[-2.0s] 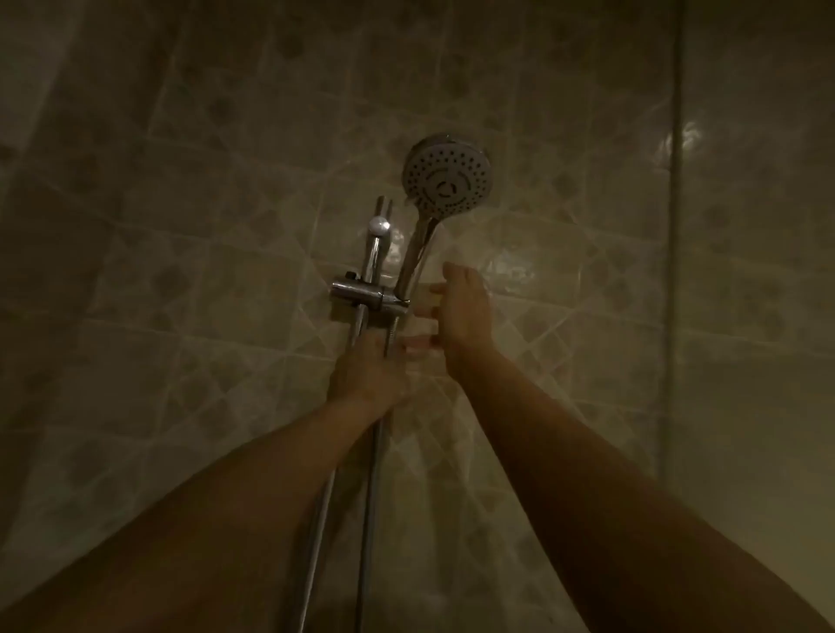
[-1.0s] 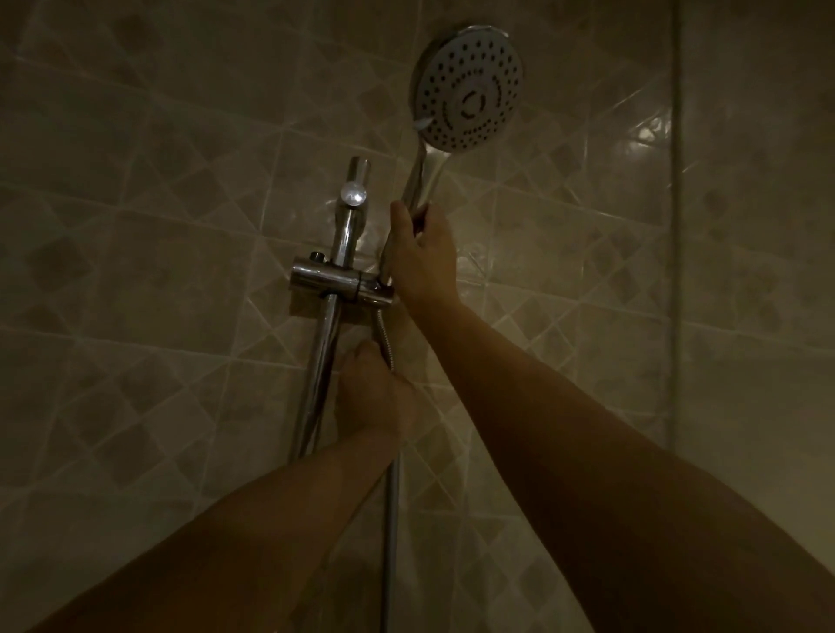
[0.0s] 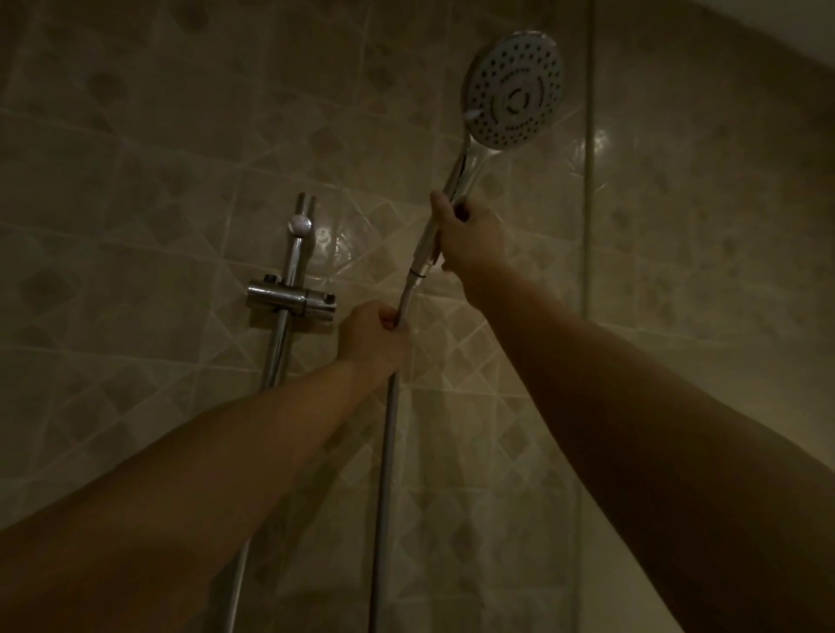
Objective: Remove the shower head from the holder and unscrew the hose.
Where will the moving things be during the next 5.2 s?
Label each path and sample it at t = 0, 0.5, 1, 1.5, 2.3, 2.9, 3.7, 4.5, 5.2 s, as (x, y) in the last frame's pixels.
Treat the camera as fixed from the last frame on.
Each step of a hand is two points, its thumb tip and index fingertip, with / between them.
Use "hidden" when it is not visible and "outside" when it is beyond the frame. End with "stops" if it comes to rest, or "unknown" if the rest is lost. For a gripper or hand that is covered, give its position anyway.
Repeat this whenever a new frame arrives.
chrome handheld shower head: (500, 120) (533, 251) (663, 323) (637, 276) (523, 302) (487, 273) (464, 289) (427, 380) (418, 473)
flexible metal shower hose: (386, 463) outside outside outside outside outside outside outside hidden
left hand: (414, 322)/(405, 319) (482, 459)/(487, 487) (537, 629)/outside outside (404, 604)/(353, 630) (376, 587)/(379, 593) (360, 592)/(385, 627) outside outside
right hand: (435, 190)/(436, 217) (457, 336)/(457, 343) (513, 449)/(530, 447) (421, 390)/(485, 469) (364, 412)/(418, 413) (346, 374)/(407, 380) (342, 384)/(390, 408) (330, 487)/(379, 521) (314, 608)/(347, 632)

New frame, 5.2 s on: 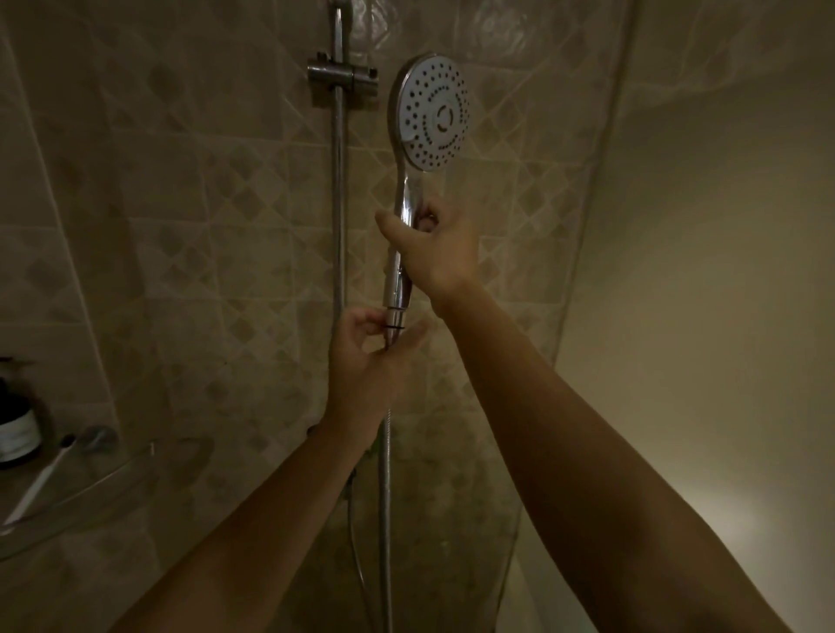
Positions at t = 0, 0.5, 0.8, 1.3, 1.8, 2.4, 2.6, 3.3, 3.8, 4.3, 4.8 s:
chrome handheld shower head: (425, 144) (435, 133) (436, 135) (423, 129) (419, 134) (426, 124) (432, 128) (435, 130) (438, 126) (446, 138) (421, 125)
flexible metal shower hose: (385, 476) (385, 471) (382, 475) (384, 480) (380, 479) (388, 468) (394, 468) (383, 481) (383, 479) (354, 521) (397, 473)
left hand: (418, 323)/(393, 319) (388, 313)/(411, 330) (424, 323)/(390, 314) (390, 320)/(407, 331) (412, 317)/(384, 316) (381, 312)/(409, 329) (373, 307)/(412, 329) (390, 320)/(408, 339) (404, 308)/(391, 319) (398, 322)/(393, 311) (368, 317)/(403, 338)
right hand: (385, 218)/(400, 233) (389, 204)/(405, 217) (392, 204)/(406, 221) (375, 199)/(393, 220) (373, 201)/(393, 223) (381, 195)/(393, 212) (380, 194)/(398, 217) (383, 199)/(400, 218) (386, 193)/(399, 211) (392, 207)/(408, 220) (373, 198)/(386, 215)

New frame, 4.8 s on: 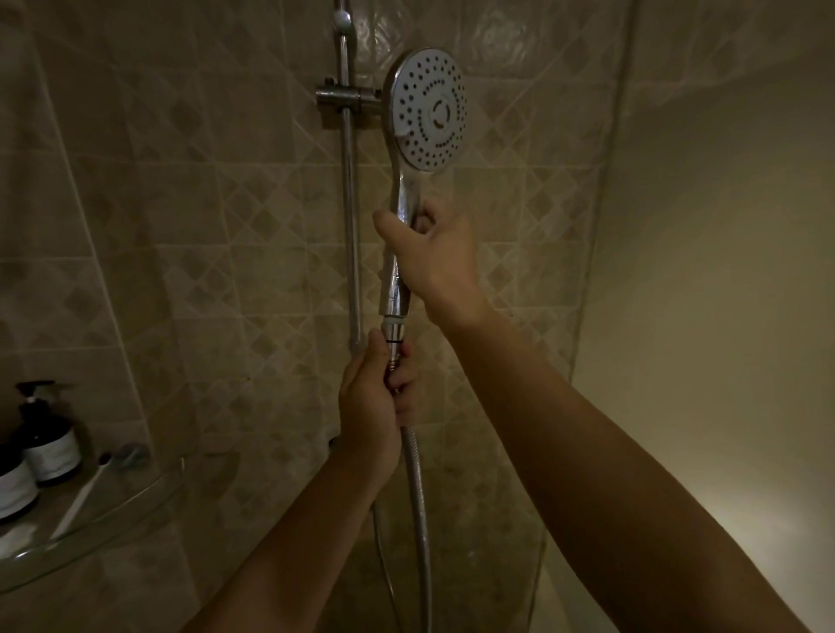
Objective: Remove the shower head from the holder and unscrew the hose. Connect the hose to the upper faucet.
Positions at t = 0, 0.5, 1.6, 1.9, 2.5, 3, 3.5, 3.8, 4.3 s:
chrome handheld shower head: (423, 144) (432, 136) (430, 154) (433, 154) (456, 175) (514, 201) (523, 233) (499, 211) (448, 153)
flexible metal shower hose: (415, 480) (391, 497) (386, 537) (387, 534) (405, 514) (427, 479) (452, 425) (424, 356) (405, 237)
left hand: (381, 329)/(415, 348) (437, 339)/(389, 318) (420, 346)/(393, 344) (407, 343)/(405, 345) (385, 362)/(413, 369) (412, 322)/(445, 332) (432, 262)/(449, 271) (420, 200)/(422, 210) (400, 93)/(399, 105)
right hand: (381, 215)/(394, 231) (391, 208)/(402, 227) (388, 225)/(406, 245) (391, 223)/(408, 243) (418, 242)/(429, 258) (470, 260)/(489, 281) (484, 287)/(494, 303) (454, 256)/(465, 265) (402, 194)/(421, 203)

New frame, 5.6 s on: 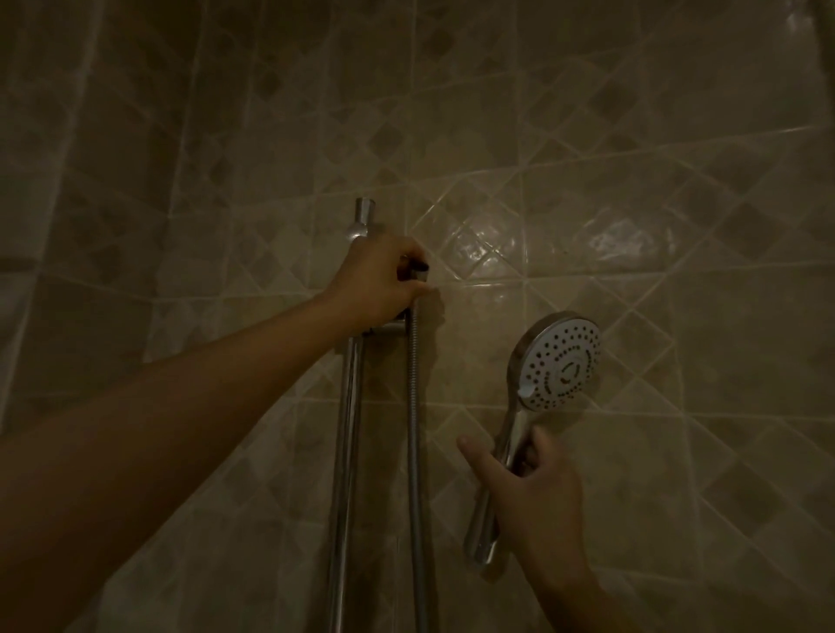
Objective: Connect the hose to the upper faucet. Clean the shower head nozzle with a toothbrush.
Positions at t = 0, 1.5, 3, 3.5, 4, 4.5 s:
chrome handheld shower head: (543, 390) (557, 419) (309, 570) outside outside outside
flexible metal shower hose: (415, 450) (416, 486) outside stops
left hand: (434, 287)/(435, 264) (402, 305)/(407, 292) outside unknown
right hand: (460, 441)/(491, 455) (472, 478)/(510, 500) outside unknown

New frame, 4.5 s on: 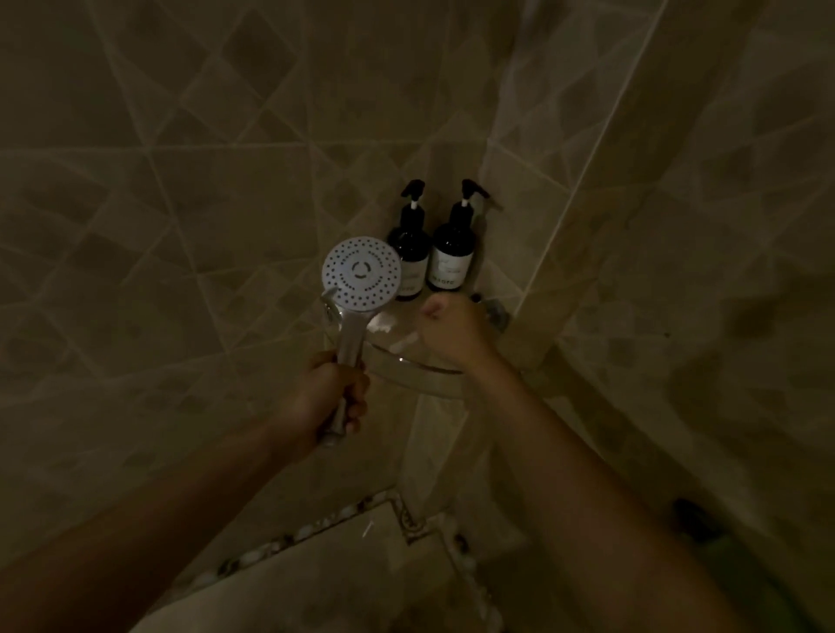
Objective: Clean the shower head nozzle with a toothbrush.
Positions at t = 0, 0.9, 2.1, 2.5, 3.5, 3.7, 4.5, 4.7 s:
chrome handheld shower head: (357, 295) (394, 284) (364, 299) (360, 299) (361, 293) (361, 292) (363, 308) (366, 307)
white toothbrush: (410, 339) (475, 318) (411, 332) (413, 327) (405, 332) (393, 342) (419, 322) (398, 331)
left hand: (354, 393)/(357, 375) (375, 347)/(378, 362) (354, 345)/(351, 377) (351, 347)/(347, 377) (358, 339)/(353, 368) (357, 341)/(353, 370) (353, 359)/(347, 383) (355, 357)/(349, 381)
right hand: (420, 318)/(418, 324) (473, 335)/(462, 335) (424, 359)/(412, 387) (422, 355)/(410, 384) (422, 352)/(405, 375) (413, 359)/(397, 386) (422, 348)/(413, 382) (414, 351)/(407, 389)

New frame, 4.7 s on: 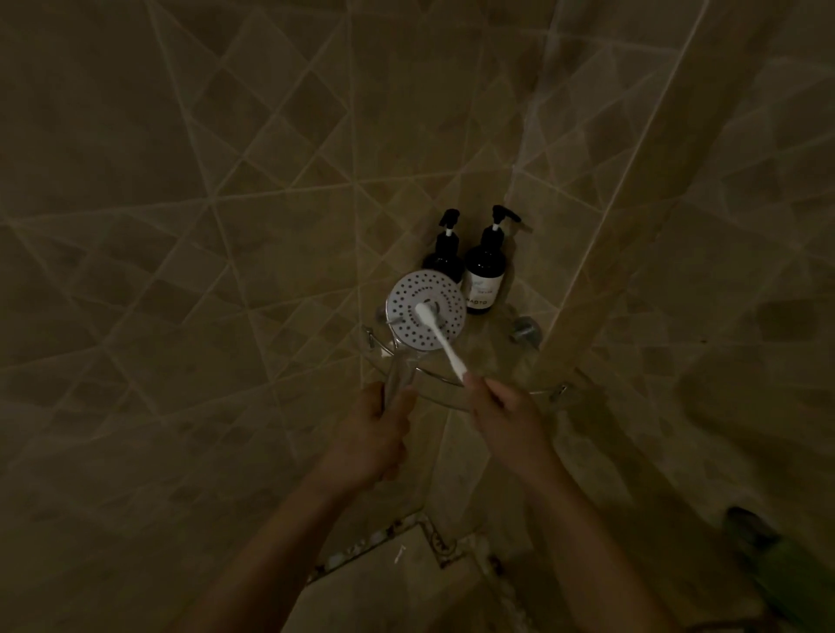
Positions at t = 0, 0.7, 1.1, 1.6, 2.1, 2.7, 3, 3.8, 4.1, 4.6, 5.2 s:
chrome handheld shower head: (419, 332) (421, 330) (422, 331) (422, 335) (419, 335) (414, 331) (411, 333) (405, 332) stops
white toothbrush: (450, 352) (458, 343) (456, 330) (446, 329) (426, 343) (441, 332) (446, 329) (408, 352) (417, 364) (416, 358) (431, 347)
left hand: (412, 380)/(407, 404) (414, 381)/(408, 401) (414, 379)/(408, 396) (415, 382)/(408, 394) (411, 385)/(403, 405) (407, 383)/(398, 405) (408, 384)/(400, 404) (406, 381)/(402, 409) (400, 379)/(402, 412) stops
right hand: (465, 371)/(461, 408) (466, 361)/(458, 395) (463, 354)/(458, 389) (455, 350)/(453, 390) (440, 361)/(445, 407) (443, 352)/(444, 400) (443, 347)/(443, 398) (418, 374)/(413, 420) (421, 386)/(427, 432) (425, 381)/(439, 428) (436, 367)/(448, 416)

